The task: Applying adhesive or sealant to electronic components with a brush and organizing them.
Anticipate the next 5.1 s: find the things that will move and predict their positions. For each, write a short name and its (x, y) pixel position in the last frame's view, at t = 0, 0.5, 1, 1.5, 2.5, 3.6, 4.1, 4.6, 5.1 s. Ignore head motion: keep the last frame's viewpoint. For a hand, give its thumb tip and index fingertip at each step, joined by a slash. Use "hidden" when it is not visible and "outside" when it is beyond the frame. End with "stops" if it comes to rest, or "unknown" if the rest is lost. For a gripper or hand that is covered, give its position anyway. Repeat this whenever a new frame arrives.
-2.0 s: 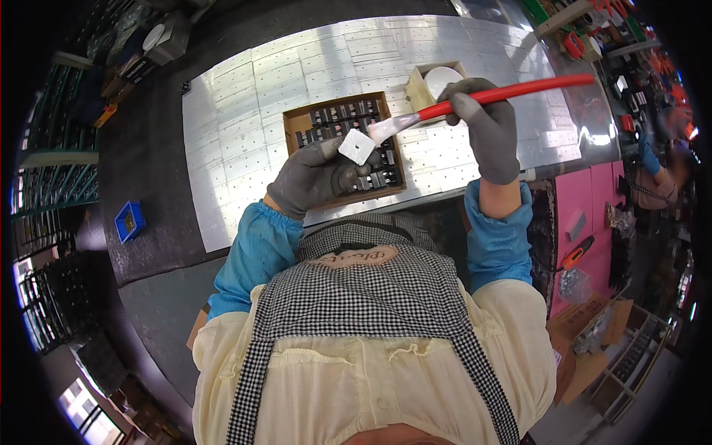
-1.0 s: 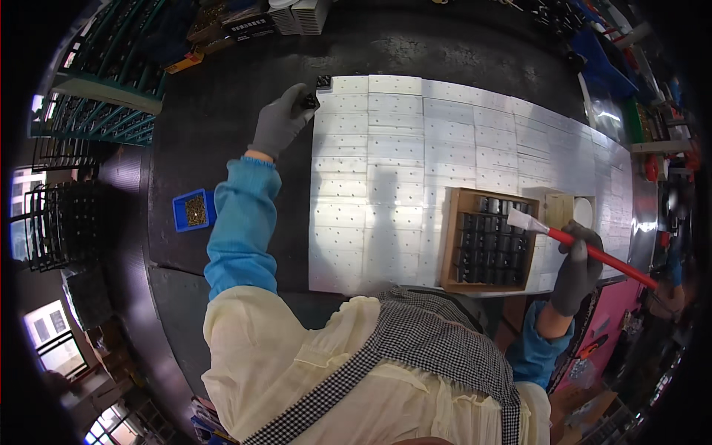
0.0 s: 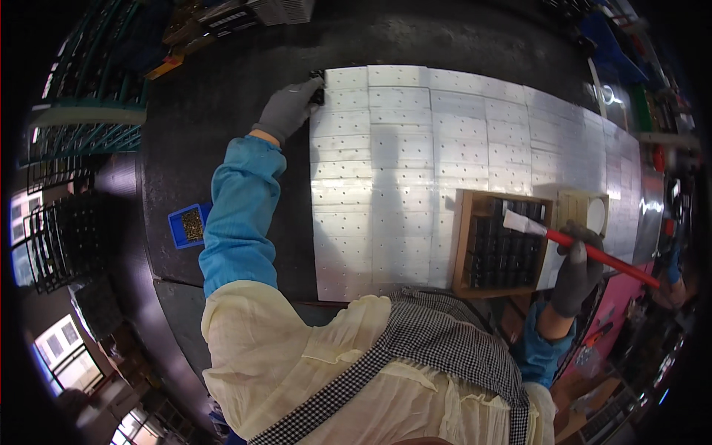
red-handled brush: (581, 248) (611, 266) (616, 280) (625, 278) (625, 252) (627, 299) (631, 289) (628, 294) (626, 298)
square black and silver component: hidden hidden hidden (483, 200) (510, 237) (546, 273) (540, 280) (539, 287) (540, 275)
left hand: (313, 105)/(319, 83) (403, 178)/(404, 148) (467, 222)/(470, 211) (464, 217)/(470, 205) (500, 237)/(511, 231) (538, 269)/(546, 270) (537, 275)/(542, 275) (534, 280)/(542, 283) (531, 271)/(542, 271)
right hand: (580, 244)/(575, 226) (615, 265)/(612, 250) (620, 279)/(619, 266) (630, 277)/(629, 265) (615, 238)/(621, 232) (612, 303)/(611, 287) (616, 292)/(610, 279) (613, 301)/(607, 285) (622, 298)/(617, 284)

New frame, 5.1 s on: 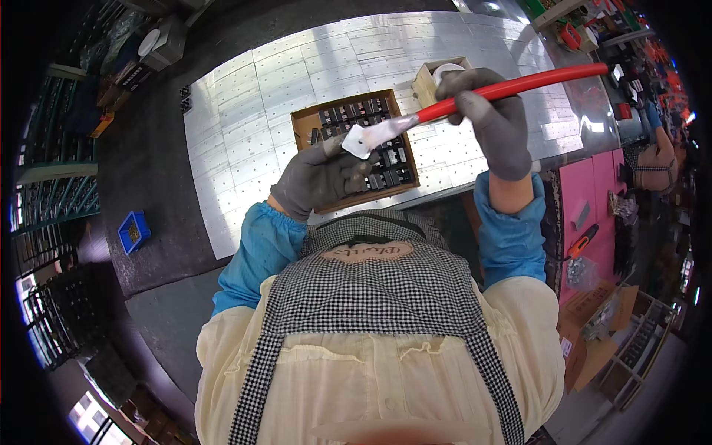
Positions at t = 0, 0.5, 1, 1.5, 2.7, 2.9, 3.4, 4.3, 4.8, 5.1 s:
red-handled brush: (481, 96) (479, 90) (473, 88) (472, 106) (400, 107) (409, 105) (479, 121) (518, 120) (515, 101) (487, 103)
square black and silver component: (358, 142) (355, 142) (351, 146) (170, 134) (191, 118) stops
left hand: (332, 138)/(364, 139) (327, 139)/(363, 137) (325, 143)/(358, 141) (179, 140)/(157, 122) (190, 127)/(189, 102) (179, 126)/(172, 103) (279, 170)/(270, 138) (308, 135)/(316, 110) (308, 137)/(317, 108) (284, 134)/(291, 106)
right hand: (462, 94)/(448, 87) (456, 91)/(442, 85) (454, 93)/(442, 84) (466, 100)/(455, 90) (396, 103)/(388, 95) (402, 101)/(395, 92) (483, 116)/(472, 104) (525, 115)/(515, 105) (488, 88)/(490, 79) (464, 92)/(462, 81)

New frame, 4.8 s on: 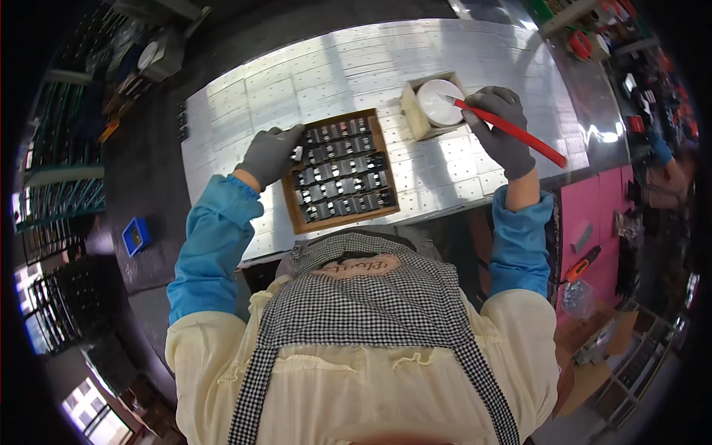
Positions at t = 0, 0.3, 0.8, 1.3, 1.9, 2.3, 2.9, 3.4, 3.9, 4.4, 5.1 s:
red-handled brush: (503, 125) (475, 124) (491, 149) (503, 147) (448, 153) (424, 138) (417, 122) (435, 105) (424, 129) (424, 120) (364, 120)
square black and silver component: (297, 152) (296, 154) (298, 152) (265, 146) (328, 171) (327, 177) (330, 177) (328, 178) (329, 176) (324, 171) (270, 185)
left hand: (292, 157)/(301, 128) (268, 155)/(273, 128) (295, 162)/(301, 142) (266, 164)/(266, 136) (299, 166)/(332, 157) (299, 174)/(334, 165) (303, 170)/(333, 169) (303, 172)/(333, 171) (301, 172)/(334, 170) (297, 169)/(329, 166) (245, 184)/(273, 178)
right hand: (472, 110)/(475, 100) (450, 112)/(448, 99) (465, 127)/(469, 113) (480, 130)/(486, 116) (425, 166)/(413, 141) (381, 156)/(374, 138) (373, 141)/(368, 133) (387, 129)/(381, 121) (388, 145)/(379, 138) (392, 128)/(387, 120) (341, 129)/(331, 119)

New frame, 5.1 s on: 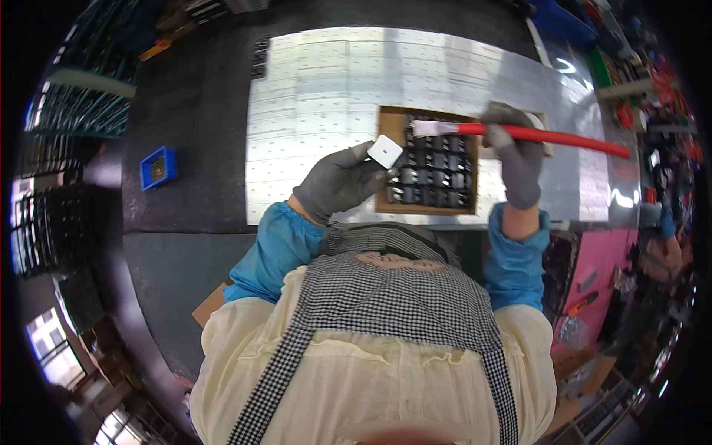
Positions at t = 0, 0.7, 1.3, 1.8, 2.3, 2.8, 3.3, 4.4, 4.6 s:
red-handled brush: (520, 132) (502, 141) (489, 132) (518, 148) (550, 187) (566, 187) (595, 178) (564, 166) (553, 157)
square black and silver component: (385, 152) (256, 88) stops
square black and silver component: hidden hidden hidden hidden hidden hidden (400, 136) (440, 150) (435, 152)
left hand: (359, 142)/(388, 147) (255, 96)/(257, 70) (256, 98)/(261, 74) (311, 114)/(317, 85) (385, 158)/(400, 139) (384, 148)/(399, 127) (384, 143)/(399, 114) (420, 146)/(442, 142) (414, 146)/(438, 145)
right hand: (498, 131)/(489, 118) (503, 132)/(496, 124) (491, 126)/(484, 115) (523, 142)/(516, 129) (553, 184)/(549, 169) (569, 184)/(565, 171) (579, 156)/(582, 148) (553, 166)/(545, 146) (531, 160)/(519, 146)

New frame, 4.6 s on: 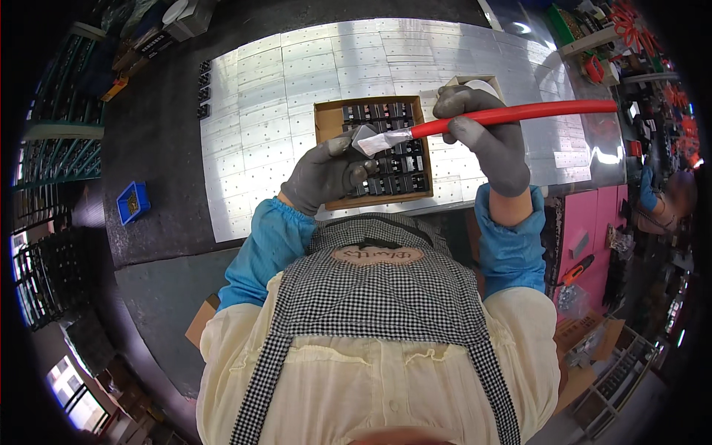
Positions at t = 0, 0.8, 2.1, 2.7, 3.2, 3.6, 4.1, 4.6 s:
red-handled brush: (487, 117) (471, 115) (471, 125) (461, 123) (443, 149) (429, 149) (430, 150) (468, 159)
square black and silver component: (367, 140) (364, 151) (361, 152) (265, 155) (200, 131) stops
left hand: (341, 138)/(372, 132) (339, 144)/(371, 143) (333, 147)/(367, 150) (254, 160)/(255, 139) (197, 141)/(197, 114) (204, 138)/(208, 111) (203, 138)/(205, 114) (324, 174)/(332, 142)
right hand: (458, 125)/(444, 113) (441, 113)/(431, 108) (445, 123)/(435, 113) (453, 115)/(442, 105) (434, 141)/(426, 131) (424, 143)/(417, 132) (424, 143)/(418, 130) (463, 153)/(459, 137)

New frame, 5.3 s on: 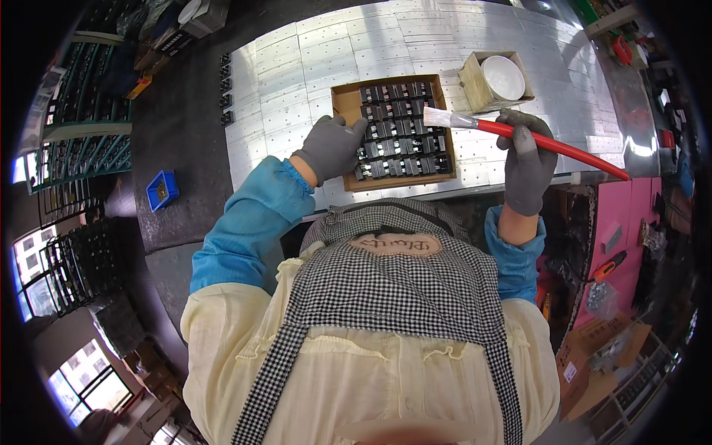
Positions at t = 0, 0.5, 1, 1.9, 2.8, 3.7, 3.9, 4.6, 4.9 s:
red-handled brush: (526, 137) (552, 122) (535, 107) (506, 102) (477, 74) (476, 75) (483, 86) (501, 89) (504, 83)
square black and silver component: (362, 150) (340, 135) (336, 118) (385, 129) (377, 139) (383, 138) (374, 127) (371, 123) (363, 124)
left hand: (348, 157)/(361, 123) (335, 148)/(346, 111) (312, 124)/(336, 112) (365, 124)/(396, 122) (358, 130)/(391, 134) (361, 131)/(392, 130) (352, 125)/(388, 125) (350, 122)/(386, 121) (343, 123)/(380, 122)
right hand: (519, 129)/(512, 114) (543, 111)/(537, 100) (513, 89)/(512, 78) (458, 115)/(451, 97) (436, 96)/(430, 90) (450, 86)/(442, 83) (464, 86)/(453, 83) (475, 87)/(465, 78) (495, 76)/(486, 68)

